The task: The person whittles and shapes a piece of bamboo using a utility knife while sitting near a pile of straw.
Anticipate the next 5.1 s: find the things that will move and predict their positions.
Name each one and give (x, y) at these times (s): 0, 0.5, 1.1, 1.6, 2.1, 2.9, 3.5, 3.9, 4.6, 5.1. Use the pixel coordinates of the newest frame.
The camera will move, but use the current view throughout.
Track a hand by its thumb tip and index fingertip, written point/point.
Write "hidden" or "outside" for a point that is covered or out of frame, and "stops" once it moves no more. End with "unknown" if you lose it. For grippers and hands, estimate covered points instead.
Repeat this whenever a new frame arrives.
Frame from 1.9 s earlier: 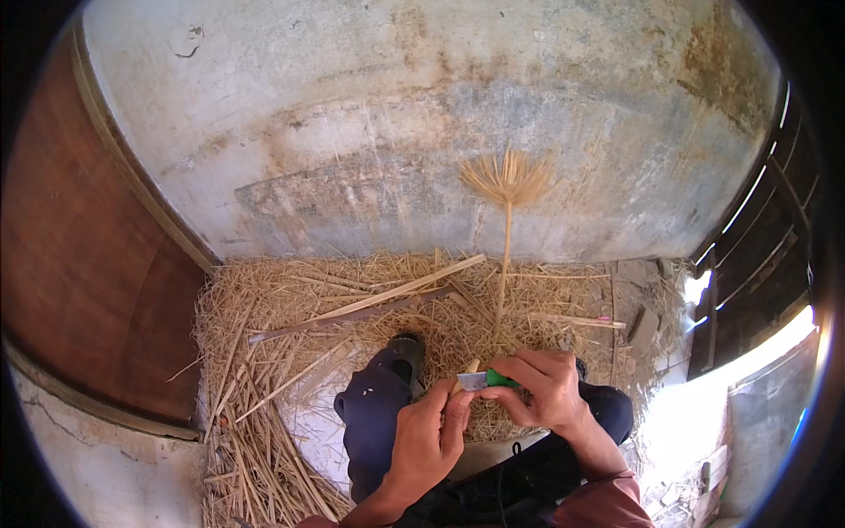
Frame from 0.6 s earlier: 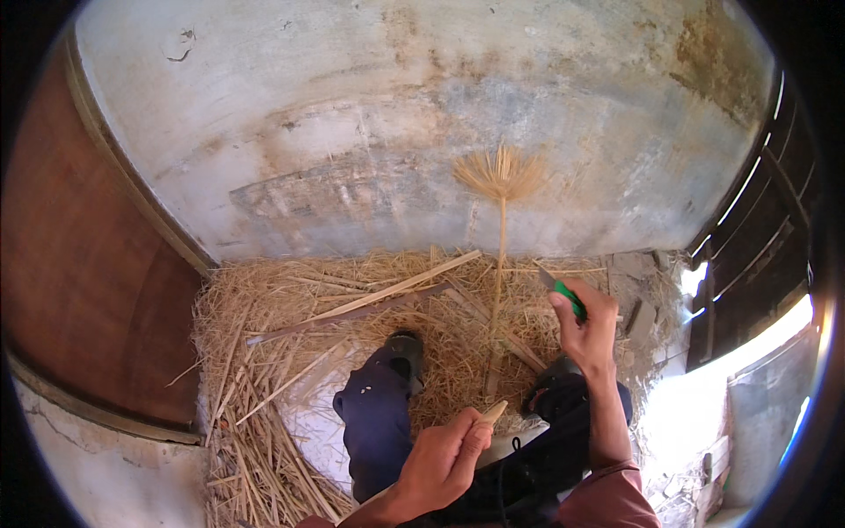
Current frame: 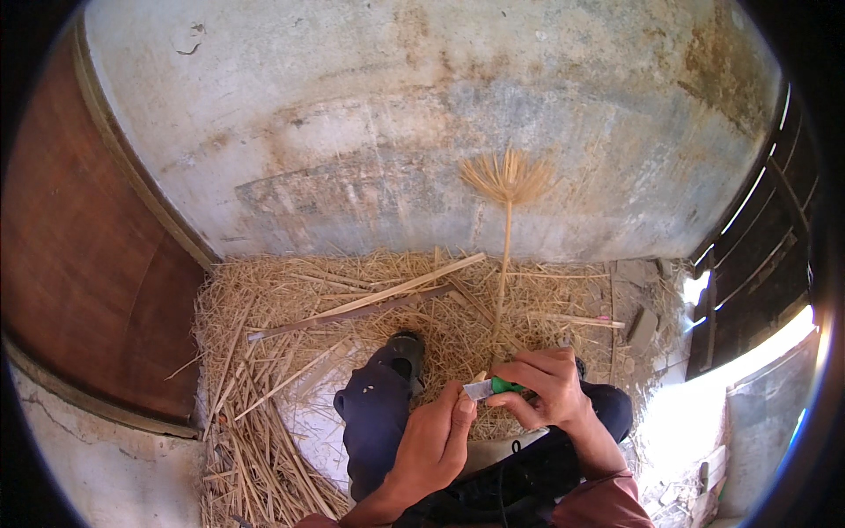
green utility knife: (500, 385) (496, 386) (491, 381) (493, 375) (594, 290) (534, 344) (555, 317) (561, 308) (515, 351) (537, 334)
pointed bamboo stick: (475, 380) (472, 378) (467, 372) (466, 364) (457, 393) (409, 442) (465, 412) (479, 397) (484, 365) (477, 365)
left hand: (470, 398)/(466, 411) (467, 394)/(463, 405) (464, 392)/(458, 402) (464, 381)/(459, 398) (458, 398)/(460, 421) (458, 351)/(439, 404) (493, 328)/(505, 377) (508, 354)/(507, 376) (504, 368)/(491, 368) (484, 368)/(482, 381)
right hand: (485, 403)/(493, 373) (481, 403)/(491, 374) (476, 397)/(489, 371) (479, 384)/(492, 363) (581, 292)/(581, 286) (521, 350)/(523, 338) (520, 332)/(515, 329) (542, 315)/(527, 317) (505, 363)/(513, 346) (521, 344)/(528, 329)

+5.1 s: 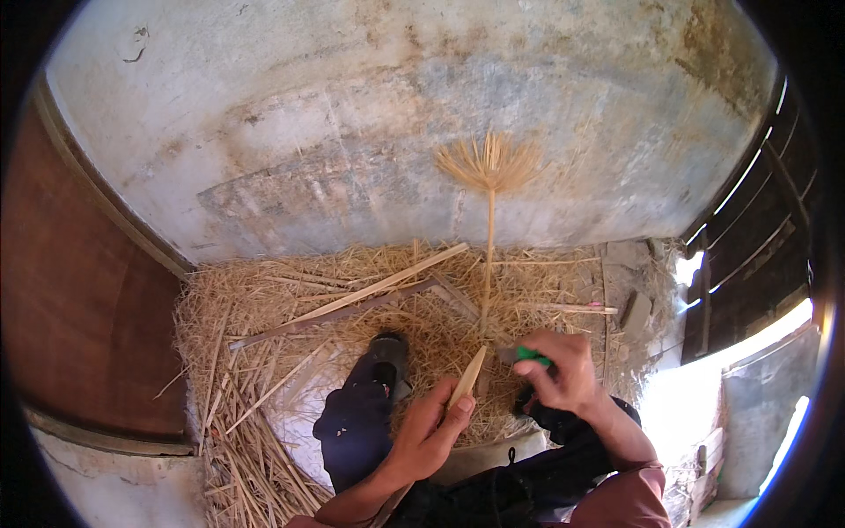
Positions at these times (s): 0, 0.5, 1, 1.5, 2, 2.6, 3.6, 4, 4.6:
green utility knife: (528, 355) (495, 382) (511, 369) (495, 368) (540, 321) (494, 367) (493, 363) (512, 325) (517, 354)
pointed bamboo stick: (461, 392) (459, 392) (466, 388) (458, 383) (438, 423) (457, 382) (450, 386) (451, 383) (459, 385)
left hand: (469, 398)/(468, 407) (472, 397)/(462, 398) (461, 391)/(472, 411) (460, 393)/(459, 398) (446, 382)/(463, 417) (459, 391)/(455, 399) (464, 392)/(454, 394) (463, 395)/(449, 393) (465, 392)/(474, 397)
right hand: (510, 368)/(518, 349) (481, 394)/(490, 374) (494, 381)/(503, 364) (481, 377)/(492, 359) (522, 328)/(523, 316) (486, 370)/(497, 354) (479, 376)/(491, 356) (503, 332)/(517, 320) (500, 369)/(504, 348)

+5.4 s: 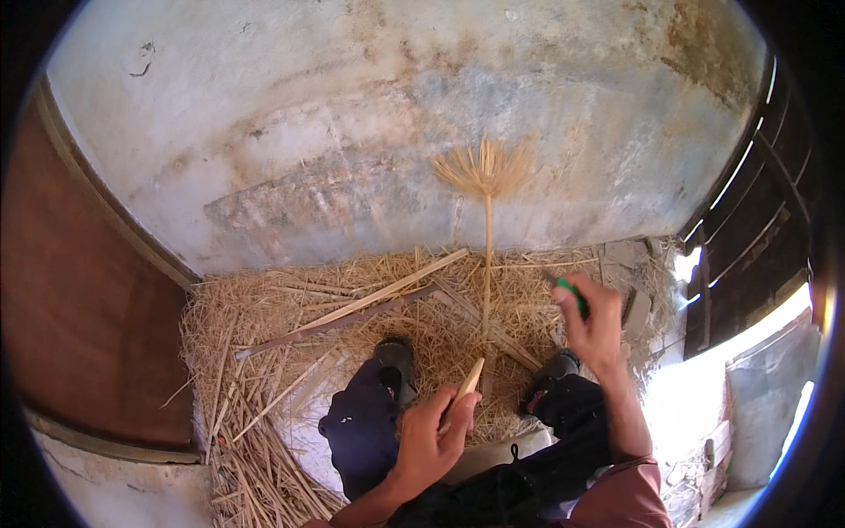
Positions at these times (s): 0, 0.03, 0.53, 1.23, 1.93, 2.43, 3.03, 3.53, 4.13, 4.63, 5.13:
green utility knife: (570, 289) (563, 301) (491, 373) (495, 381) (497, 381) (492, 364) (552, 287) (504, 299) (515, 358) (567, 348) (574, 345)
pointed bamboo stick: (465, 389) (468, 388) (455, 390) (453, 405) (447, 409) (446, 397) (420, 409) (262, 361) (427, 303) (473, 284) (473, 305)
left hand: (473, 400)/(476, 396) (472, 399)/(478, 395) (464, 396)/(457, 383) (472, 404)/(456, 387) (473, 410)/(453, 383) (464, 401)/(446, 376) (423, 411)/(439, 381) (185, 262)/(260, 276) (238, 149)/(290, 110) (345, 166)/(356, 150) (311, 208)/(311, 202)
right hand: (550, 298)/(554, 292) (546, 307)/(550, 299) (478, 385)/(489, 367) (481, 396)/(492, 372) (486, 394)/(493, 370) (477, 378)/(487, 357) (536, 288)/(538, 285) (505, 309)/(499, 318) (501, 357)/(497, 364) (542, 362)/(559, 352) (539, 361)/(567, 349)

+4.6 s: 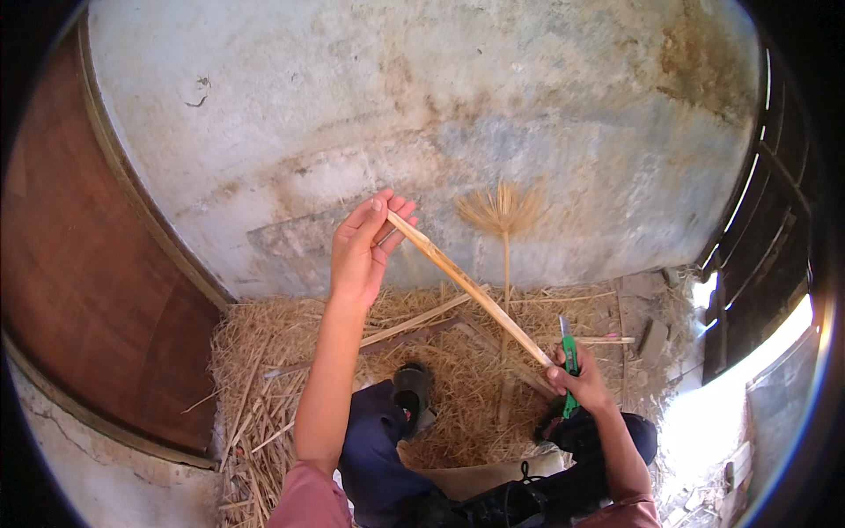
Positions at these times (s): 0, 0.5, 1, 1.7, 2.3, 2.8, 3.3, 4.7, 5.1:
green utility knife: (569, 359) (577, 358) (554, 361) (573, 339) (543, 375) (529, 388) (541, 377) (595, 305) (514, 398)
pointed bamboo stick: (481, 297) (483, 318) (466, 323) (439, 281) (467, 395) (477, 410) (470, 411) (487, 426) (474, 414)
left hand: (380, 200)/(388, 189) (352, 235)/(351, 231) (418, 273)/(431, 257) (452, 289)/(460, 277) (490, 399)/(477, 356) (504, 409)/(484, 375) (491, 409)/(474, 396) (513, 426)/(484, 430) (522, 423)/(475, 411)
right hand: (546, 371)/(562, 364) (545, 374)/(570, 362) (523, 379)/(544, 368) (571, 336)/(555, 346) (519, 392)/(537, 362) (511, 405)/(529, 378) (522, 394)/(535, 367) (568, 329)/(580, 317) (502, 412)/(511, 384)

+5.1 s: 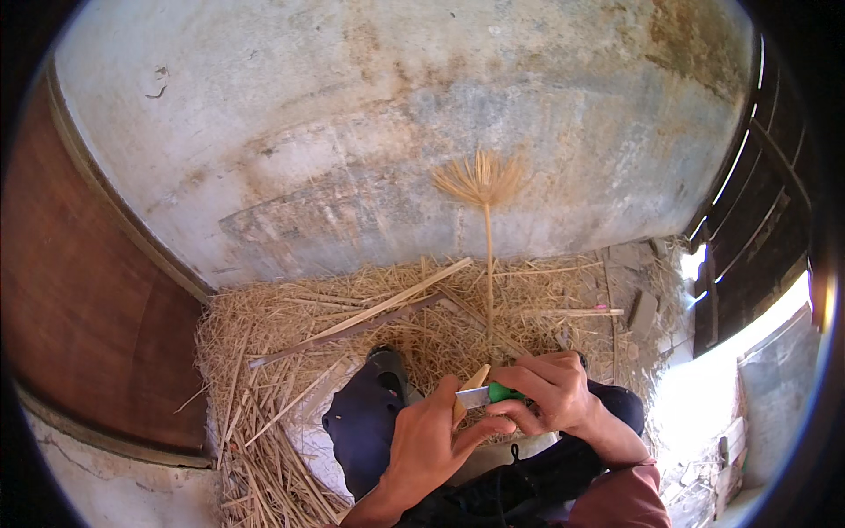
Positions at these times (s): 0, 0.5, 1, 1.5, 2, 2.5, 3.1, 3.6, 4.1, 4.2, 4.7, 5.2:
left hand: (511, 419)/(459, 407) (498, 403)/(464, 400) (488, 402)/(458, 399) (503, 407)/(471, 400) (499, 402)/(477, 401) (505, 402)/(471, 400) (505, 409)/(461, 424) (503, 408)/(469, 406) (502, 411)/(477, 408) (504, 410)/(477, 410) (502, 404)/(467, 427) (497, 419)/(466, 411)

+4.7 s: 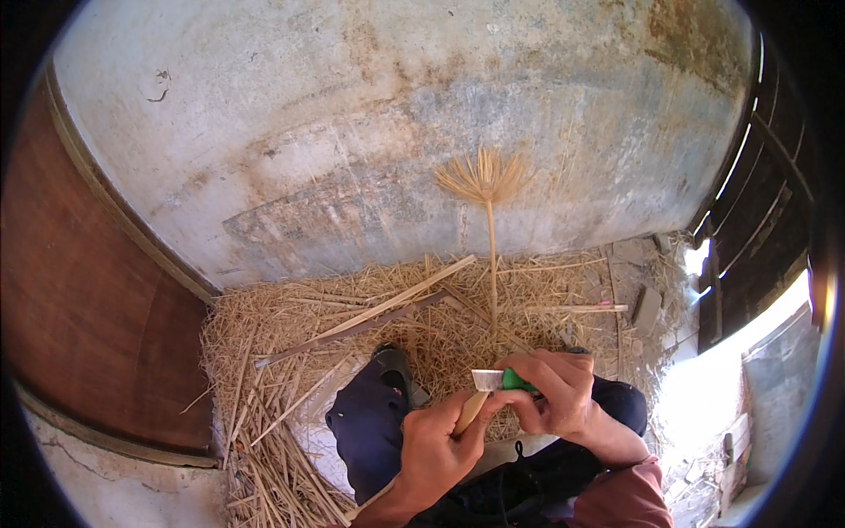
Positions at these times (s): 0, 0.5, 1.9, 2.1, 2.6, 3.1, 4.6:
green utility knife: (512, 380) (501, 389) (494, 387) (494, 385) (493, 392) (493, 385) (518, 337)
left hand: (503, 400)/(469, 422) (498, 414)/(467, 407) (504, 407)/(477, 410) (499, 401)/(477, 412) (506, 413)/(468, 394) (499, 404)/(472, 400) (450, 380)/(442, 413)
right hand: (487, 403)/(500, 371) (485, 408)/(494, 374) (484, 403)/(490, 370) (484, 401)/(490, 369) (483, 408)/(488, 373) (481, 401)/(489, 368) (511, 350)/(508, 304)

